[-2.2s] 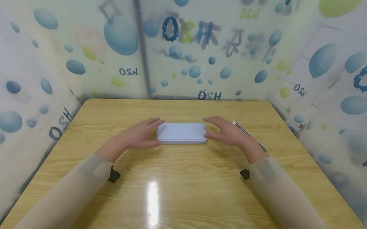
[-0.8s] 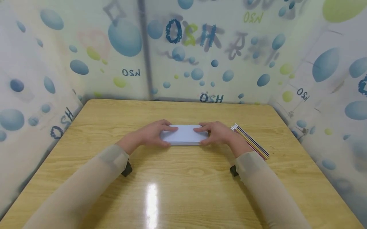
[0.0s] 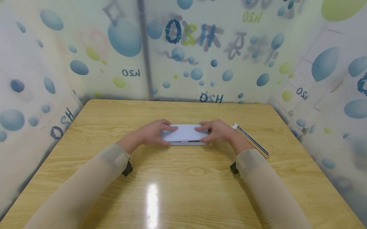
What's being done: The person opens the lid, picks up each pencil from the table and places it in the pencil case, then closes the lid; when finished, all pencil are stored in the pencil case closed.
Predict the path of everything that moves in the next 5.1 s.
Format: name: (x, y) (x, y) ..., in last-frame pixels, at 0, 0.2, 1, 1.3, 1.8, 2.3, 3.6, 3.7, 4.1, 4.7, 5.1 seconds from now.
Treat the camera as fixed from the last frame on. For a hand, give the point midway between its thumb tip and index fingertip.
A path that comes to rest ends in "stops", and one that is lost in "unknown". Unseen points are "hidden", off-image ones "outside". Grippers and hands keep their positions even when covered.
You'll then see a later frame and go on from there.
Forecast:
pale blue hinged pencil case: (185, 135) (185, 135) (184, 135) (184, 135) (183, 134) (183, 133) (183, 127) stops
left hand: (170, 136) (170, 136) (164, 138) (164, 137) (163, 130) (163, 123) (160, 109) (160, 109) (160, 110) stops
right hand: (195, 135) (194, 135) (194, 136) (199, 133) (207, 132) (204, 137) (200, 139) stops

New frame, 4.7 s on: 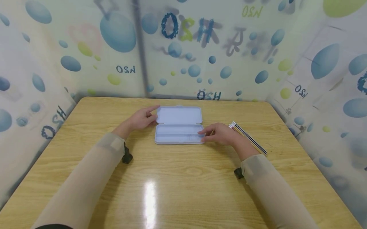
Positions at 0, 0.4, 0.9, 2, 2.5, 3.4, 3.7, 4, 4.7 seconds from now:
dark pencil with white eraser: (251, 137) (251, 137) (251, 137) (251, 137) (251, 137) (251, 137) (251, 137) (252, 137) (252, 130)
left hand: (155, 111) (156, 111) (156, 122) (158, 132) stops
right hand: (197, 138) (197, 138) (197, 138) (199, 136) (228, 129) (245, 133) (245, 133) (245, 132) (248, 128)

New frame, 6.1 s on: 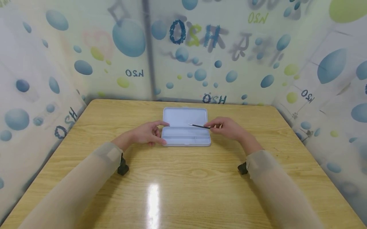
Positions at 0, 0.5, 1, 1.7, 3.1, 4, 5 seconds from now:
dark pencil with white eraser: (211, 128) (195, 130) (189, 132) (185, 135) hidden hidden hidden
right hand: (205, 128) (191, 130) (185, 132) (181, 134) (225, 131) (248, 136) (250, 136)

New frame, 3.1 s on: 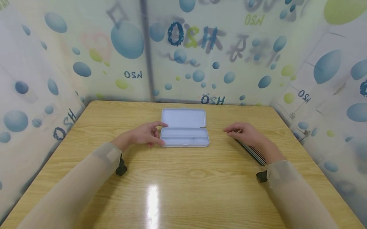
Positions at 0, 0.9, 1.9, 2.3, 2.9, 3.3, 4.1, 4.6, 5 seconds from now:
dark pencil with white eraser: (253, 142) (253, 142) (256, 141) (258, 141) (256, 132) (246, 128) (218, 129) (203, 128) (194, 129)
right hand: (223, 132) (246, 137) (248, 136) (249, 136) (250, 130) (239, 128) (211, 128) (196, 128) (188, 129)

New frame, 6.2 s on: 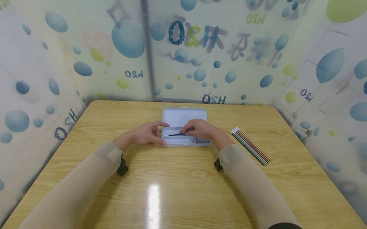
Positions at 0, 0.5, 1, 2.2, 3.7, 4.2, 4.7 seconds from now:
yellow pencil with white eraser: (255, 143) (255, 143) (255, 143) (255, 143) (257, 140) (254, 132) (236, 129)
right hand: (180, 134) (184, 132) (203, 131) (246, 136) (250, 136) (246, 128) (229, 128)

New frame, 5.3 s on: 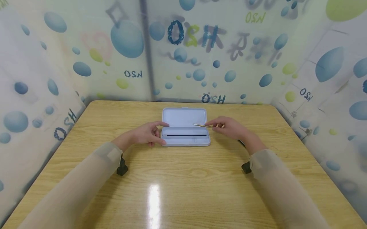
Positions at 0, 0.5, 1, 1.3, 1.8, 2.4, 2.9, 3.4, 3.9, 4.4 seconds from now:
yellow pencil with white eraser: (213, 127) (197, 128) (190, 130) (187, 133) stops
right hand: (207, 127) (191, 129) (184, 130) (181, 132) (178, 133) (191, 130) (218, 130) (240, 133) (246, 137) (247, 136)

